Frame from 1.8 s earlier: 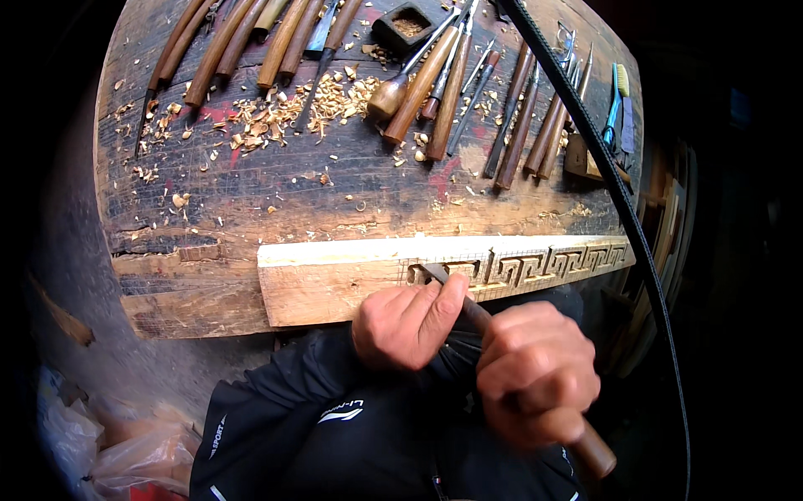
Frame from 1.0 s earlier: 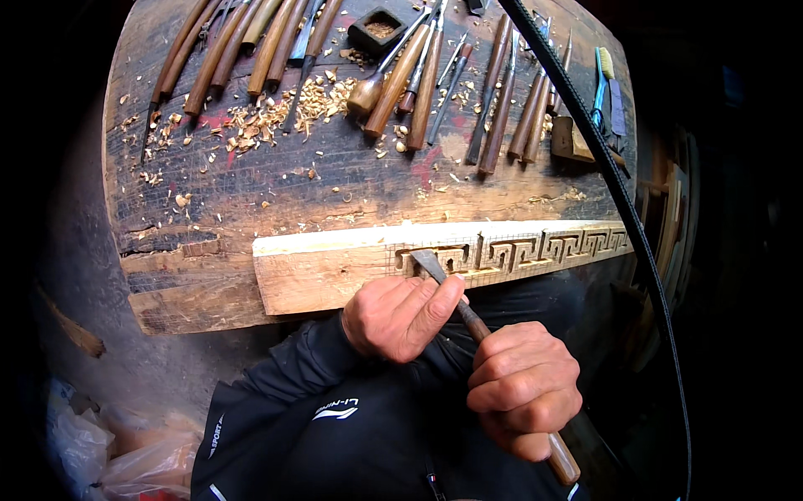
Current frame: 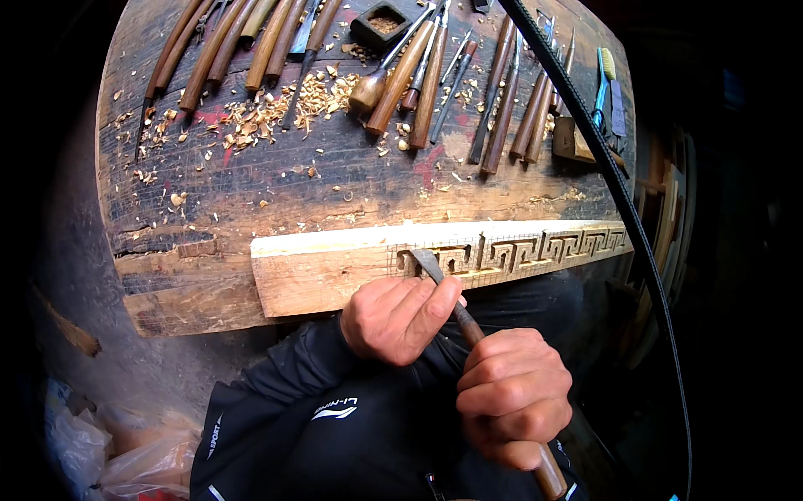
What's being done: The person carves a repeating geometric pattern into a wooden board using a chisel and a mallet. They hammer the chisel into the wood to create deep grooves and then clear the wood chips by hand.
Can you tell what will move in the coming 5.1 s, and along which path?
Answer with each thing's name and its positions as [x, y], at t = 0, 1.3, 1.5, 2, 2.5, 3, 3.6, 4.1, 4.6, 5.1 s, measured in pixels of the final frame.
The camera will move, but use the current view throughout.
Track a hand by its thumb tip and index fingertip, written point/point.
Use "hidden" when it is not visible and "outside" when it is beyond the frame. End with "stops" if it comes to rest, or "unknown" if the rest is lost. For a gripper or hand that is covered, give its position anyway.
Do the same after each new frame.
flat chisel with wooden handle: [484, 353] [503, 335] [508, 333] [503, 336] [498, 337] [516, 363] [523, 342] [519, 353] [525, 343] [571, 302]
left hand: [431, 299]/[457, 275] [436, 298]/[461, 264] [440, 298]/[464, 266] [439, 297]/[460, 267] [435, 297]/[454, 261] [458, 310]/[482, 284] [452, 292]/[480, 267] [456, 299]/[481, 274] [458, 294]/[487, 270] [474, 289]/[497, 252]
right hand: [520, 468]/[485, 417] [567, 428]/[531, 398] [582, 430]/[538, 401] [571, 433]/[532, 403] [566, 436]/[519, 396] [550, 463]/[519, 416] [558, 443]/[519, 396] [546, 432]/[520, 394] [545, 438]/[516, 390] [597, 298]/[560, 330]

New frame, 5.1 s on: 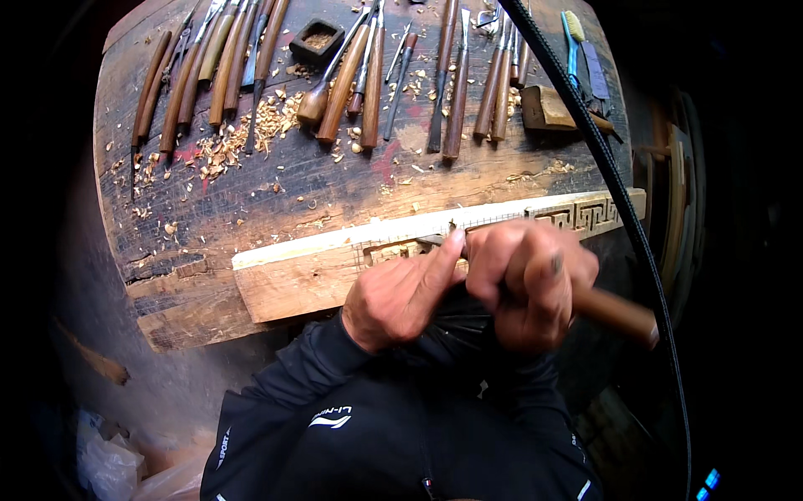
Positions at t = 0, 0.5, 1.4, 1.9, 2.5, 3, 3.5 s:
carved wooden board: [433, 239] [433, 239] [433, 239] [475, 212] [503, 212] [503, 231] [457, 279]
flat chisel with wooden handle: [527, 276] [535, 322] [551, 322] [487, 279] [450, 262] [471, 268] [486, 273]
left hand: [450, 277]/[459, 237] [456, 320]/[470, 297] [375, 322]/[383, 308] [320, 303]/[277, 224] [315, 356]/[286, 303] [331, 379]/[318, 333] [379, 394]/[409, 357]
right hand: [547, 267]/[527, 309] [604, 392]/[553, 367] [599, 297]/[554, 324] [513, 248]/[492, 263] [489, 235]/[465, 229] [501, 251]/[487, 228] [501, 259]/[486, 243]

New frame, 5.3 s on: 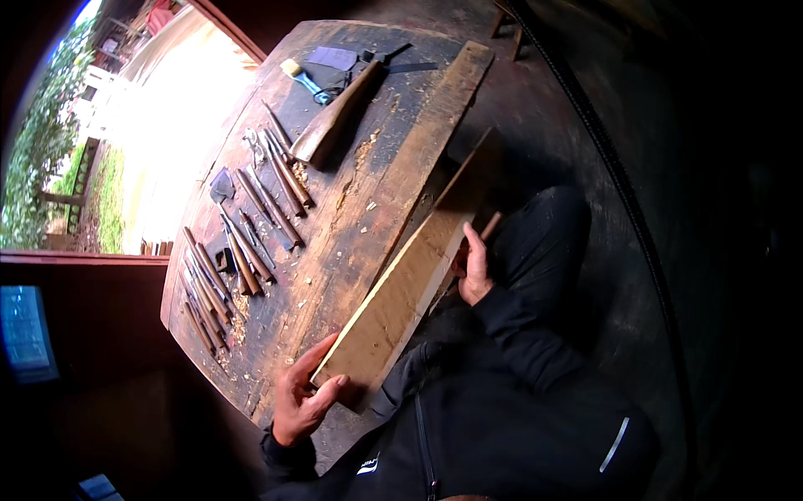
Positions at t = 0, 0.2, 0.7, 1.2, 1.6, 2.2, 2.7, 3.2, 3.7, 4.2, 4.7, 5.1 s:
carved wooden board: [412, 286] [425, 264] [404, 248] [370, 256] [349, 278] [336, 289] stops
flat chisel with wooden handle: [464, 261] [477, 257] [429, 270] [442, 251] [421, 270] [386, 270] [328, 364] [294, 341] [278, 233] [284, 235] [281, 245] [262, 251]
left hand: [345, 379]/[335, 337] [337, 412]/[317, 362] [325, 444]/[307, 428] [294, 414]/[292, 403] [311, 418]/[287, 409] [328, 367]/[306, 361] [368, 364]/[342, 356] [297, 349]/[276, 338] [287, 366]/[267, 357] [287, 366]/[273, 358] [294, 368]/[281, 358] [298, 358]/[284, 352]
right hand: [464, 228]/[456, 229] [486, 218]/[469, 220] [409, 227]/[383, 239] [417, 219]/[427, 241] [400, 252]/[411, 273] [418, 195]/[407, 256] [373, 333]/[362, 365] [314, 376]/[301, 328] [279, 249]/[263, 227] [294, 232]/[274, 227] [290, 228]/[265, 229] [291, 203]/[286, 196]

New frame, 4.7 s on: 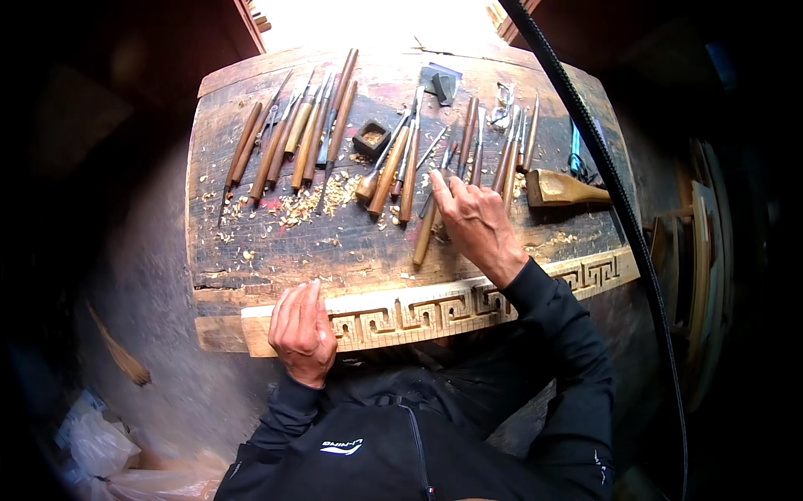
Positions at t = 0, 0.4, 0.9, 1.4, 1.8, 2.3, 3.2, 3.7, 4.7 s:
carved wooden board: [445, 308] [445, 308] [445, 308] [445, 308] [445, 308] [478, 300] [447, 273] [439, 278] [515, 277]
flat chisel with wooden handle: [435, 200] [422, 183] stops
left hand: [316, 303]/[314, 283] [339, 306]/[333, 288] [393, 297]/[389, 288] [396, 241]/[386, 237] [389, 248]/[385, 234] [439, 338]/[443, 292] [428, 311]/[432, 267] [374, 319]/[341, 277] [331, 298]/[310, 267]
right hand: [455, 199]/[438, 169] [489, 193]/[491, 183] [457, 207]/[474, 208] [453, 208]/[469, 223] [452, 206]/[457, 226] [452, 206]/[457, 223] [469, 205]/[474, 209] [470, 228]/[479, 228] [540, 347]/[545, 344]

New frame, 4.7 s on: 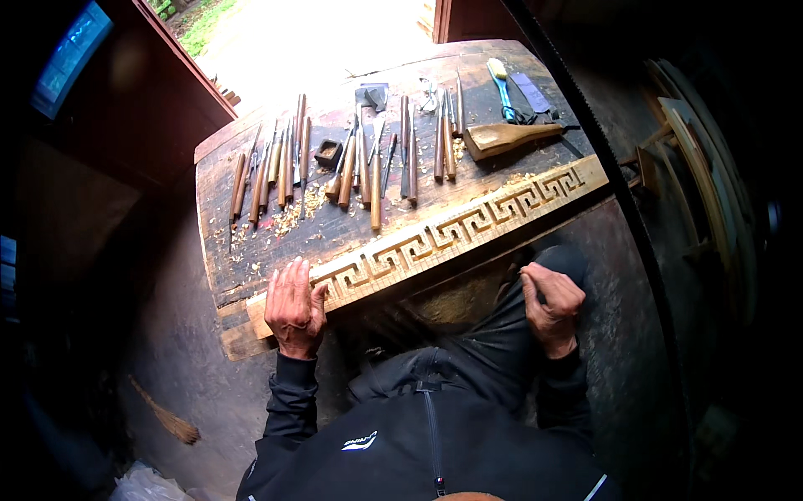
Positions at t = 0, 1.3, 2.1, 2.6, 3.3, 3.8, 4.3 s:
left hand: [327, 285]/[305, 263] [310, 284]/[291, 267] [313, 298]/[296, 279] [324, 306]/[309, 285] [365, 443]/[351, 435] unknown
right hand: [528, 275]/[530, 268] [528, 290]/[528, 283] [548, 316]/[543, 312] [525, 327]/[527, 318] [500, 417]/[484, 418] [698, 159]/[680, 157] [725, 396]/[715, 385]

